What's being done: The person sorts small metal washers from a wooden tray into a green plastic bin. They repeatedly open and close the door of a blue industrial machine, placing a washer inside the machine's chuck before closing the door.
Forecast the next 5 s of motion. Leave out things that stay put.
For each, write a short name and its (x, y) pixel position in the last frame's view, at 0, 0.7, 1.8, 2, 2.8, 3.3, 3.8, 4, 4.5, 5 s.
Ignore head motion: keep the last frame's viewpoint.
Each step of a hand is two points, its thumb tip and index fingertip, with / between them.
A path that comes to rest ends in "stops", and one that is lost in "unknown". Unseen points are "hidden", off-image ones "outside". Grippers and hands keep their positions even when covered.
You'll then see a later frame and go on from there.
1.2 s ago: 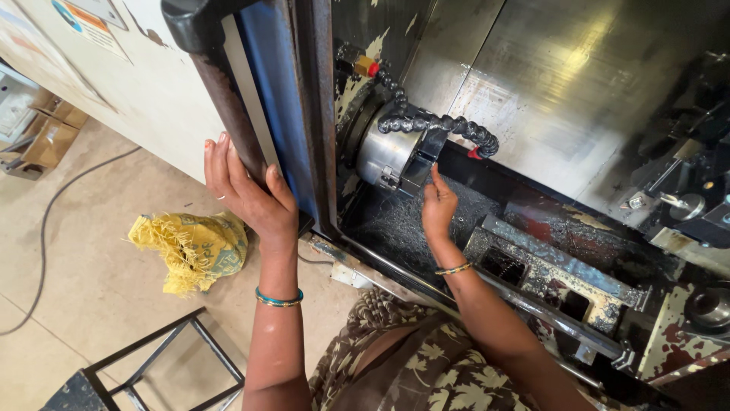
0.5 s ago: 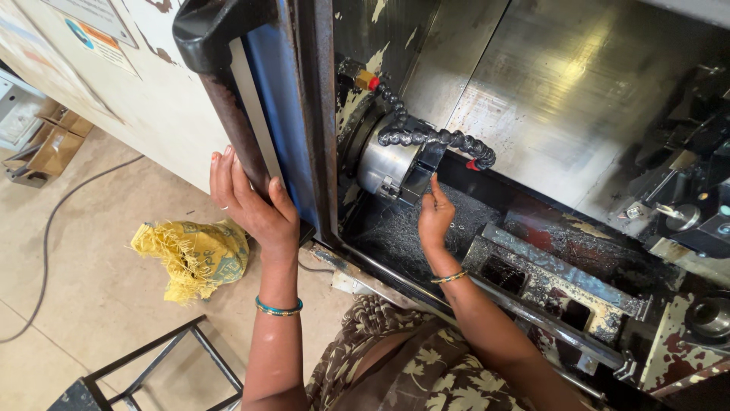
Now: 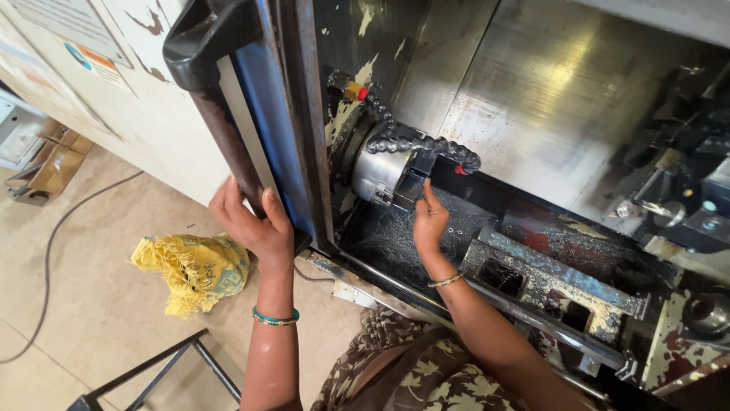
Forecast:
blue sliding machine door with handle: (268, 131) (281, 137) (472, 194) (502, 213) (596, 266) (721, 371) stops
left hand: (268, 188)/(235, 173) (271, 191)/(269, 187) (537, 350)/(538, 315) (586, 383)/(590, 336) outside outside outside outside outside outside
right hand: (421, 202)/(426, 182) (428, 203)/(432, 184) outside outside outside outside outside outside outside outside

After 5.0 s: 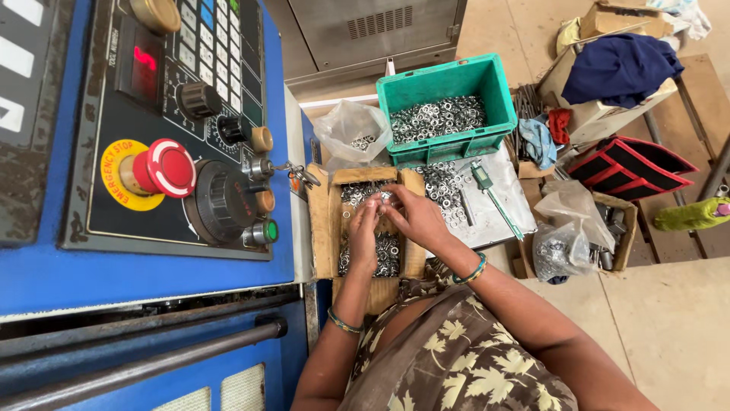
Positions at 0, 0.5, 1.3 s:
left hand: (369, 203)/(380, 198) (376, 202)/(388, 198) (387, 200)/(391, 198)
right hand: (382, 207)/(385, 194) (393, 211)/(391, 199) (469, 121)/(460, 121)

